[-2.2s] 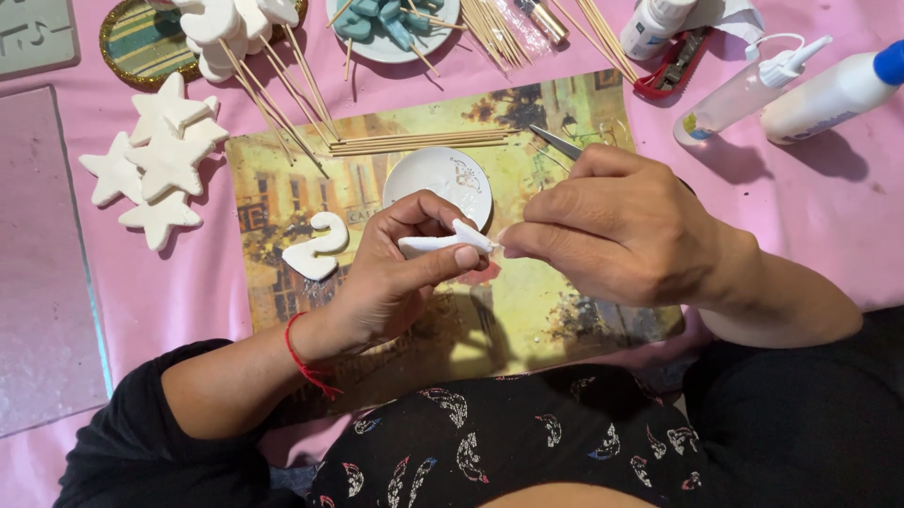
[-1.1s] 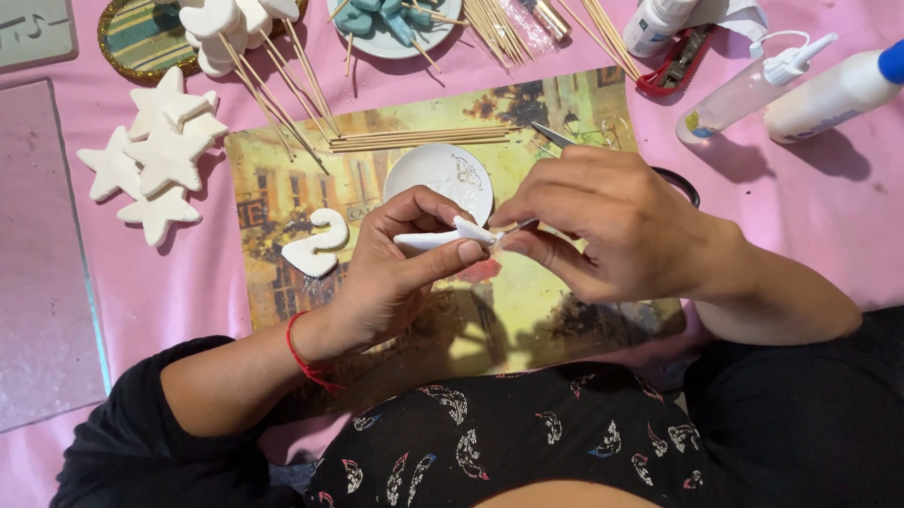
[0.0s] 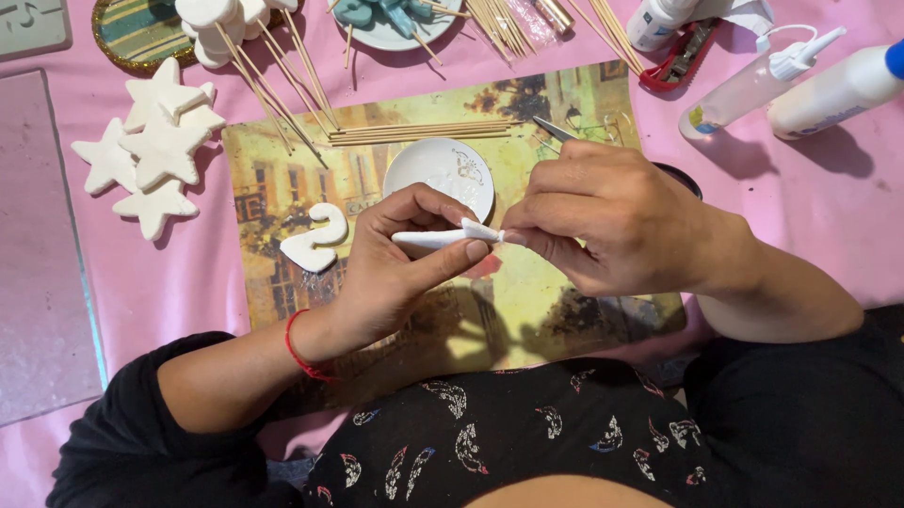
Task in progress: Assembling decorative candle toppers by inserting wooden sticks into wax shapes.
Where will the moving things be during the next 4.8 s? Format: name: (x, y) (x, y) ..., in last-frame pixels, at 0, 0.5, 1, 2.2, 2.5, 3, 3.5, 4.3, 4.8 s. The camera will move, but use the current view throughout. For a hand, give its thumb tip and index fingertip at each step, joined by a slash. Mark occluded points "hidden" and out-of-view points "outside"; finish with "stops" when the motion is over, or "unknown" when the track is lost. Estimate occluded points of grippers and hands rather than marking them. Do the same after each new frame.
white wax number shape with wick: (446, 236) (445, 233) (443, 228) (443, 223) (440, 219) (444, 213) (440, 217) (449, 218) (445, 224)
left hand: (476, 254)/(464, 227) (474, 249)/(459, 223) (470, 245)/(458, 218) (466, 242)/(454, 215) (460, 235)/(447, 206) (455, 229)/(438, 210) (462, 234)/(457, 203) (454, 229)/(460, 207) (445, 225)/(444, 197)
right hand: (511, 227)/(513, 233) (511, 233)/(508, 215) (506, 230)/(504, 222) (503, 215)/(505, 196) (508, 207)/(508, 150) (467, 226)/(472, 140) (477, 246)/(477, 126) (478, 240)/(480, 171) (471, 226)/(461, 198)

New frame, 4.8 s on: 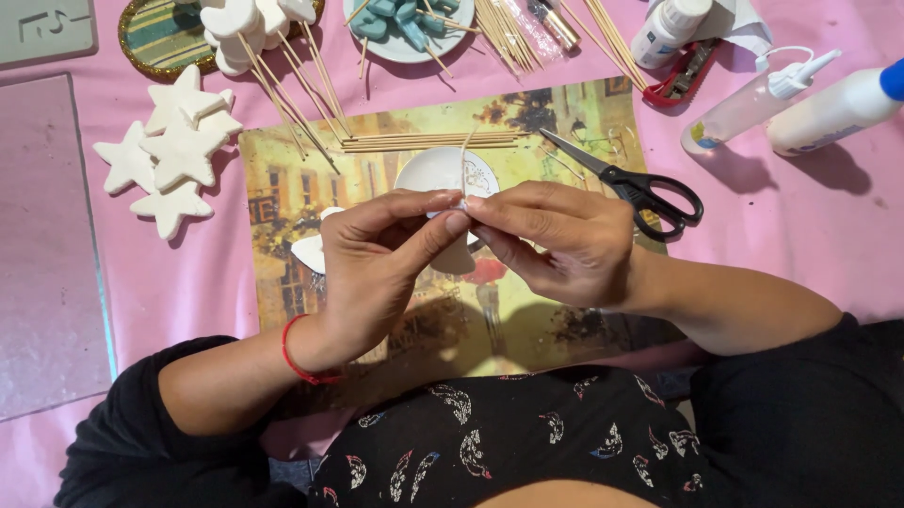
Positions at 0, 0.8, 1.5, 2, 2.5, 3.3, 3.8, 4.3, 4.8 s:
white wax number shape with wick: (455, 226) (458, 230) (460, 224) (451, 212) (462, 208) (458, 233) (468, 269) (468, 264) (459, 224)
left hand: (456, 227)/(455, 199) (460, 228)/(456, 201) (473, 239)/(437, 211) (457, 230)/(437, 202) (433, 205)/(444, 169) (427, 227)/(452, 204) (431, 236)/(438, 234) (432, 232)/(447, 226) (442, 221)/(459, 192)
right hand: (480, 229)/(472, 201) (497, 223)/(488, 204) (489, 223)/(514, 154) (463, 256)/(452, 215) (477, 233)/(465, 227) (473, 258)/(453, 246) (480, 268)/(459, 279) (480, 264)/(459, 272) (476, 229)/(470, 241)

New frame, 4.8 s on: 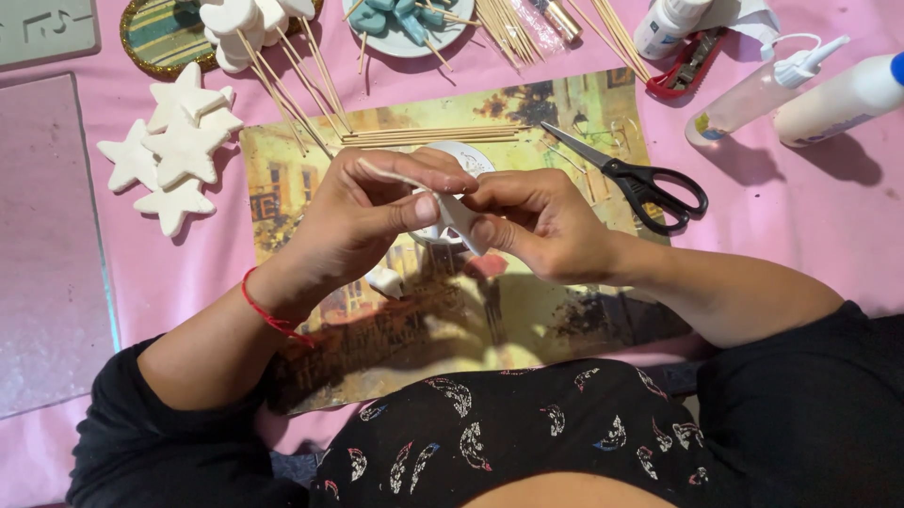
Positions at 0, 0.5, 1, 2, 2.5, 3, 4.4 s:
white wax number shape with wick: (458, 219) (455, 202) (458, 184) (432, 168) (488, 241) (504, 270) (414, 177)
wooden skewer: hidden hidden hidden hidden outside hidden (509, 172)
left hand: (439, 215)/(456, 187) (437, 226)/(452, 166) (447, 203)/(448, 177) (417, 162)/(404, 162) (482, 238)/(478, 230) (501, 273)/(486, 265) (432, 192)/(417, 159)
right hand: (474, 224)/(469, 236) (472, 221)/(478, 223) (475, 203)/(469, 197) (535, 66)/(550, 66) (581, 32)/(577, 37) outside (497, 175)/(489, 164)

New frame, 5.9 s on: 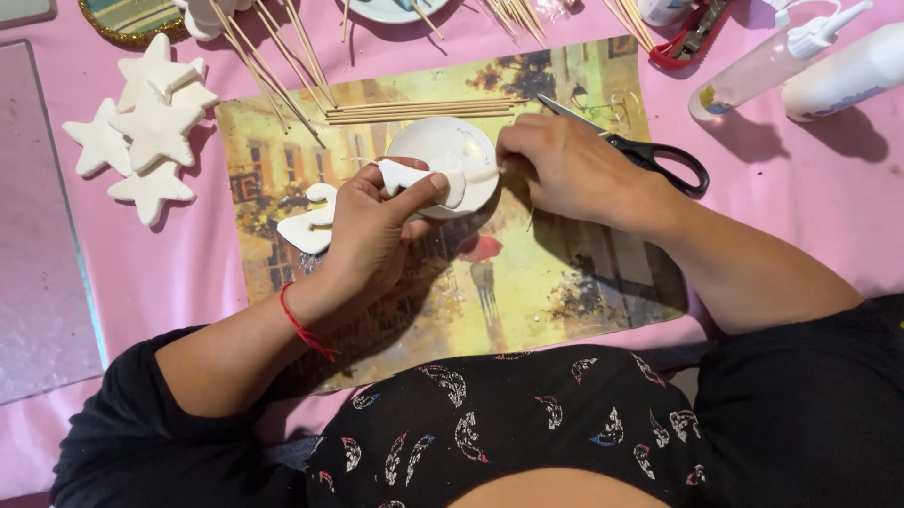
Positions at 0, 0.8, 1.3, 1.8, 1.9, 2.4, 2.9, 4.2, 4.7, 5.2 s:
white wax number shape with wick: (421, 183) (427, 188) (428, 188) (429, 188) (429, 188) (426, 188) (427, 187) (436, 197) (401, 178) (398, 194)
wooden skewer: (508, 169) (511, 166) (506, 179) (503, 175) (502, 175) (501, 168) (501, 172) (512, 114) (508, 192) (504, 206)
left hand: (447, 176)/(427, 172) (452, 181)/(430, 175) (445, 185)/(425, 182) (443, 187)/(425, 184) (444, 188)/(425, 184) (446, 185)/(426, 181) (454, 183)/(432, 178) (447, 209)/(438, 186) (411, 194)/(399, 159) (418, 211)/(399, 180)
right hand: (511, 164)/(510, 164) (519, 177)/(510, 168) (533, 177)/(521, 188) (511, 169)/(519, 177) (512, 167)/(520, 180) (511, 166)/(521, 172) (524, 169)/(526, 182) (515, 131)/(520, 118) (540, 183)/(521, 184) (525, 207)/(515, 202)

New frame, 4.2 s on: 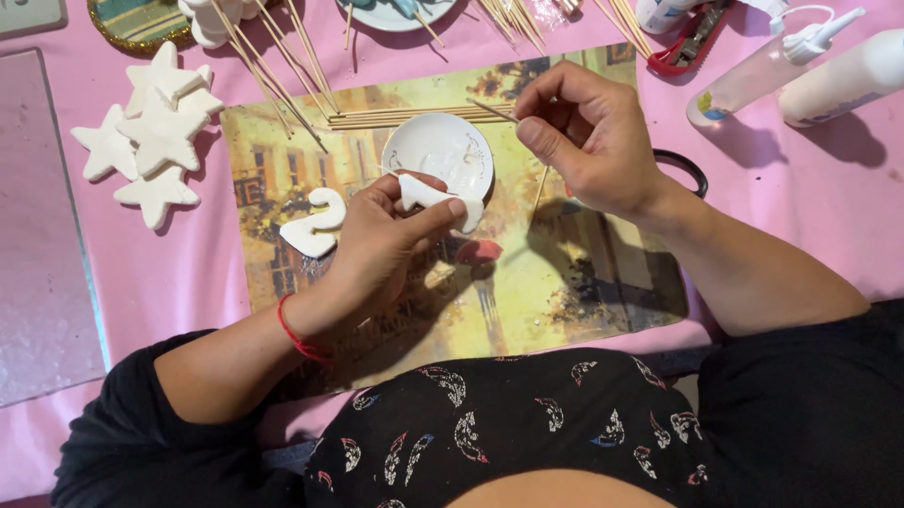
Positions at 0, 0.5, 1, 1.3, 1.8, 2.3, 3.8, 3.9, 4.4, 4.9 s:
white wax number shape with wick: (439, 200) (405, 182) (402, 196) (400, 197) (403, 205) (411, 209) (433, 211) (433, 210) (434, 213) (419, 205)
wooden skewer: (514, 119) (510, 195) (507, 209) (504, 212) (502, 216) (498, 219) (490, 214) (492, 212) (512, 198) (505, 211)
left hand: (450, 212)/(441, 189) (415, 197)/(403, 163) (422, 214)/(402, 183) (419, 214)/(400, 186) (429, 224)/(401, 192) (440, 227)/(410, 200) (438, 223)/(434, 190) (439, 223)/(435, 190) (435, 227)/(437, 193) (428, 224)/(420, 186)
right hand: (518, 135)/(523, 122) (542, 186)/(523, 187) (527, 209)/(517, 205) (527, 211)/(515, 207) (531, 214)/(511, 207) (521, 208)/(511, 208) (494, 210)/(499, 204) (499, 209)/(500, 203) (510, 193)/(523, 197) (519, 207)/(521, 205)

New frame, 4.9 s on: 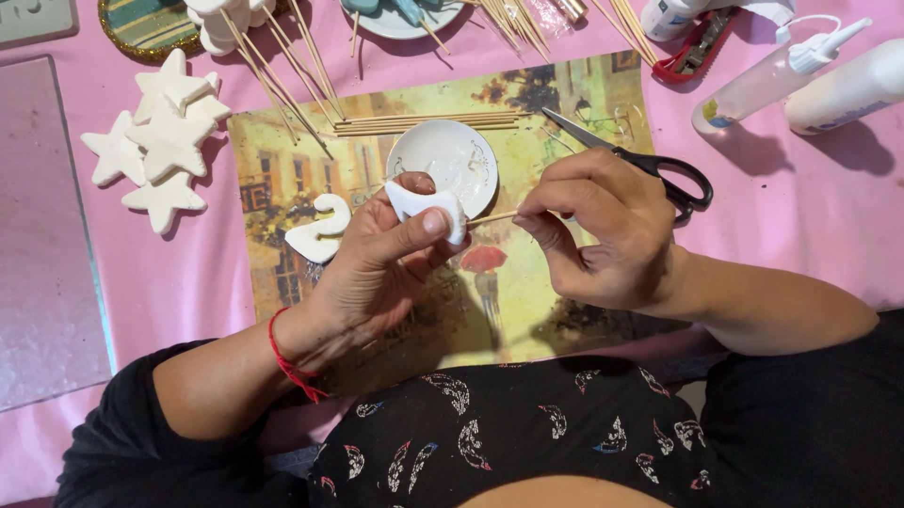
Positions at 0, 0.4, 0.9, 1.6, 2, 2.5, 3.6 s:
white wax number shape with wick: (427, 207) (426, 211) (416, 221) (417, 212) (418, 209) (422, 205) (408, 192)
wooden skewer: (513, 214) (513, 215) (504, 226) (495, 215) (490, 215) (491, 211) (501, 174)
left hand: (436, 227)/(427, 188) (438, 230)/(429, 190) (452, 239)/(415, 201) (455, 228)/(437, 209) (455, 224)/(434, 210) (452, 225)/(438, 208) (432, 203)/(418, 192)
right hand: (527, 210)/(530, 208) (526, 206)/(532, 211) (515, 216)/(525, 216) (507, 214)/(506, 211) (499, 213)/(504, 215) (503, 211)/(501, 216) (464, 232)/(468, 186)

